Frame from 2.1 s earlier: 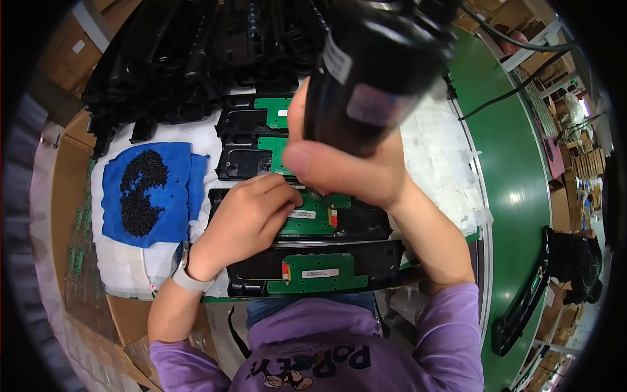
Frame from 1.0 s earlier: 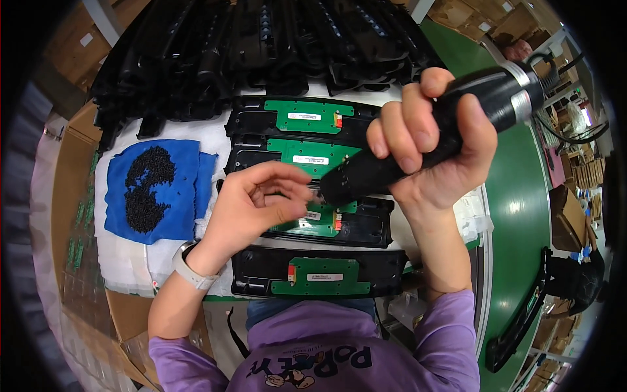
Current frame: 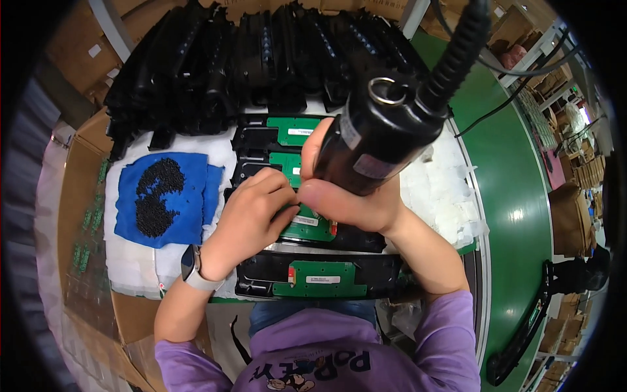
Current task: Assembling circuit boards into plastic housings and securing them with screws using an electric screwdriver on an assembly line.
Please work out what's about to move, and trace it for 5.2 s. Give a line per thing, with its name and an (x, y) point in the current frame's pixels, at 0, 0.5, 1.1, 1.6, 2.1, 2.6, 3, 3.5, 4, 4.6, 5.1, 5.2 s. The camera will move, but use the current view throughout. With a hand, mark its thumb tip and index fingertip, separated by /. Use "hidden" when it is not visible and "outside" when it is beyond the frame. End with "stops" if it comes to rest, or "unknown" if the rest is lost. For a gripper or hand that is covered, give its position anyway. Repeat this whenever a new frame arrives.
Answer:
black electric screwdriver: (370, 137) (493, 130) (507, 137) (485, 136) (483, 138) (474, 136) (463, 133) (441, 92) (428, 83) (424, 90) (415, 92) (409, 90)
black plastic housing with green circuit board: (292, 169) (321, 174) (334, 132) (299, 124) stops
black plastic housing with green circuit board: (308, 223) (308, 223) (308, 223) (308, 223) (310, 185) (309, 167) stops
black plastic housing with green circuit board: (318, 276) (318, 276) (318, 276) (323, 275) (330, 228) (324, 211) stops
small bunch of black screws: hidden hidden hidden hidden hidden hidden (148, 187) (233, 162) (291, 157) (292, 165) stops
left hand: (293, 210)/(290, 202) (296, 193)/(304, 162) (303, 128)/(301, 118) (313, 315)/(320, 248) (322, 255)/(333, 207) (171, 191)/(162, 186) (151, 187)/(148, 191) (218, 144)/(225, 148) (282, 154)/(290, 157) (287, 165)/(292, 167) stops
right hand: (301, 190)/(312, 164) (470, 134)/(454, 113) (500, 122)/(480, 107) (502, 114)/(477, 94) (508, 116)/(486, 100) (487, 116)/(470, 101) (464, 112)/(449, 98) (429, 71)/(401, 62) (489, 77)/(419, 25) (469, 84)/(402, 43) (457, 70)/(398, 39) (447, 57)/(399, 37)

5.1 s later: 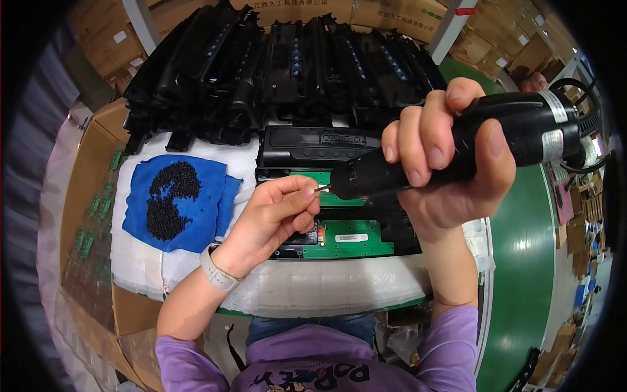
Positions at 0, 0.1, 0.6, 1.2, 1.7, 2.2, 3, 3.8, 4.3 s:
black electric screwdriver: (460, 143) (452, 137) (382, 89) (354, 89) (352, 89) (423, 107) (380, 98) (371, 100) (371, 104)
small bunch of black screws: (316, 190) (316, 192) (294, 179) (294, 180) (295, 181) (304, 180) (269, 172) (288, 173) (287, 169)
left hand: (311, 189)/(316, 193) (312, 192)/(316, 192) (300, 176)/(301, 178) unknown
right hand: (504, 127)/(451, 84) (494, 108)/(451, 80) (335, 97)/(334, 95) (310, 97)/(318, 106) (310, 101)/(319, 112) (449, 67)/(416, 68) (332, 107)/(332, 108) (319, 109)/(326, 121) (326, 112)/(329, 115)

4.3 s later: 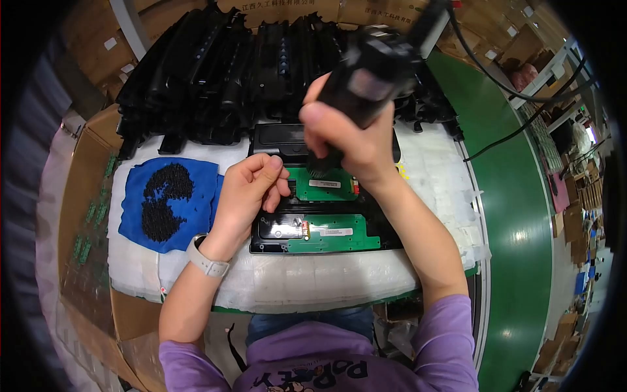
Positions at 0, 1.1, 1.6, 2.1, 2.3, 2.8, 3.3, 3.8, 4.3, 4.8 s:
black electric screwdriver: (355, 96) (389, 106) (356, 103) (342, 104) (326, 105) (409, 103) (406, 109) (409, 112) (402, 109) (396, 106)
small bunch of black screws: (277, 165) (300, 183) (255, 163) (263, 167) (260, 163) (279, 168) (295, 180) (296, 181) (299, 188) (294, 175)
left hand: (280, 159)/(284, 174) (300, 181)/(298, 183) (249, 149)/(264, 144) (262, 151)/(276, 152) (259, 149)/(274, 153) (278, 161)/(281, 166) (290, 175)/(290, 183) (292, 176)/(295, 188) (296, 183)/(299, 199) (290, 168)/(295, 190)
right hand: (311, 105)/(315, 108) (412, 54)/(381, 60) (300, 120)/(305, 128) (289, 133)/(298, 129) (273, 151)/(287, 145) (408, 69)/(368, 67) (430, 65)/(380, 60) (433, 71)/(384, 63) (429, 57)/(399, 63) (424, 61)/(390, 67)

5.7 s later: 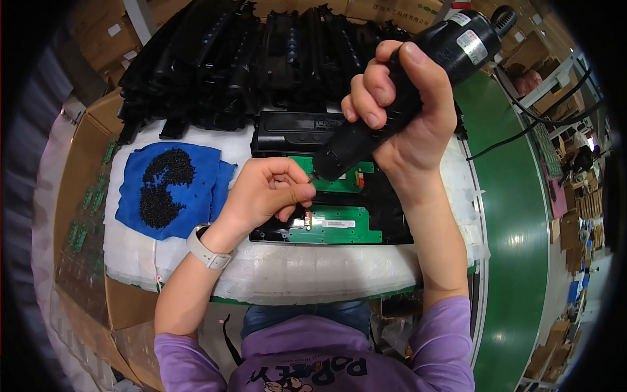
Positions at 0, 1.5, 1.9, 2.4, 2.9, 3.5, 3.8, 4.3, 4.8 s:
black electric screwdriver: (409, 90) (326, 73) (302, 66) (299, 76) (401, 101) (424, 101) (433, 102) (431, 106) (417, 98)
small bunch of black screws: (310, 182) (246, 145) (248, 145) (253, 145) (273, 150) (305, 168) (302, 168) (304, 174) (272, 156)
left hand: (312, 188)/(308, 190) (244, 137)/(252, 129) (243, 136)/(257, 132) (247, 136)/(260, 133) (264, 138)/(291, 143) (302, 169)/(306, 168) (297, 168)/(302, 165) (297, 176)/(301, 165) (273, 149)/(289, 149)
right hand: (418, 47)/(381, 50) (275, 85)/(284, 94) (260, 83)/(272, 101) (256, 97)/(269, 108) (426, 69)/(383, 57) (467, 60)/(422, 49) (478, 68)/(420, 44) (470, 66)/(421, 53) (368, 104)/(365, 112)

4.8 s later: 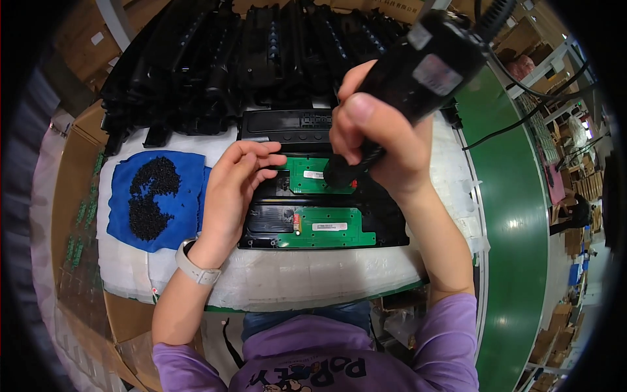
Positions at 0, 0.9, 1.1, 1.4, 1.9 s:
black electric screwdriver: (407, 90) (369, 107) (426, 99) (445, 110) (436, 120)
small bunch of black screws: (256, 160) (264, 165) (275, 169) (287, 173) (302, 189)
left hand: (256, 152)/(272, 151) (264, 158)/(274, 164) (273, 163)/(278, 164) (285, 168)/(289, 186) (299, 186)/(296, 189)
right hand: (351, 101)/(348, 109) (303, 149)/(319, 134) (378, 104)/(356, 94) (479, 69)/(442, 64) (474, 81)/(431, 72)

